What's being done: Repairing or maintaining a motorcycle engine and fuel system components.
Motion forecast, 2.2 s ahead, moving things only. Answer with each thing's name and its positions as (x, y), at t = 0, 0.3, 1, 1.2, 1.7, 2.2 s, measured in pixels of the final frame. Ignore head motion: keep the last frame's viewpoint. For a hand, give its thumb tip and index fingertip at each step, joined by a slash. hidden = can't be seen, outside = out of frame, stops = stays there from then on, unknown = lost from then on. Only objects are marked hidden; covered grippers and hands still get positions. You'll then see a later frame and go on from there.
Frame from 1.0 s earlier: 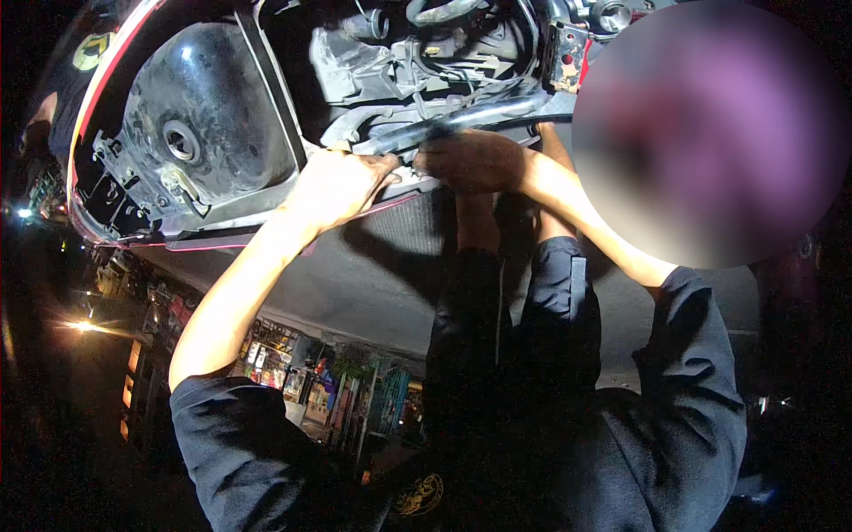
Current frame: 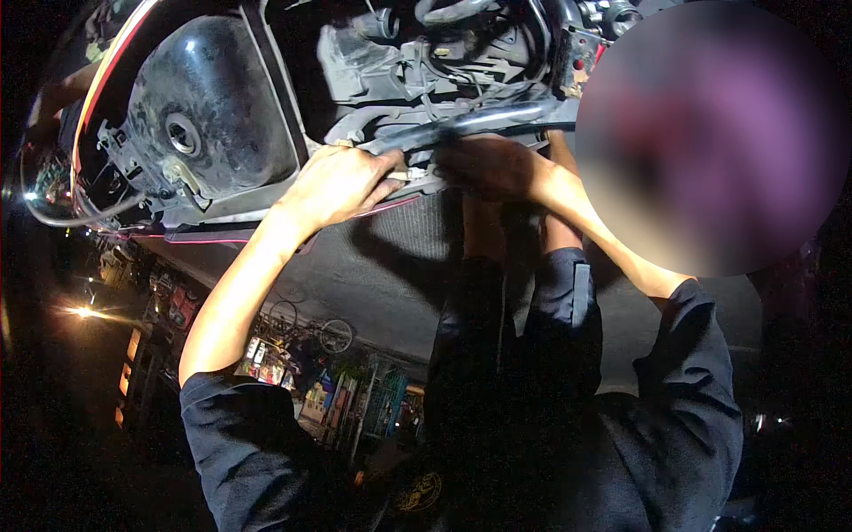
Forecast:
white wiring connector: (411, 174) (416, 172) (411, 174) (406, 175) (405, 175) (388, 195)
left hand: (394, 186)/(385, 169) (392, 187)/(385, 165) (405, 186)/(392, 173) (407, 186)/(399, 169) (406, 188)/(402, 169) (392, 198)/(394, 177)
right hand: (449, 183)/(438, 168) (428, 183)/(424, 155) (424, 181)/(423, 164) (428, 184)/(423, 168) (434, 183)/(423, 170) (460, 172)/(458, 161)

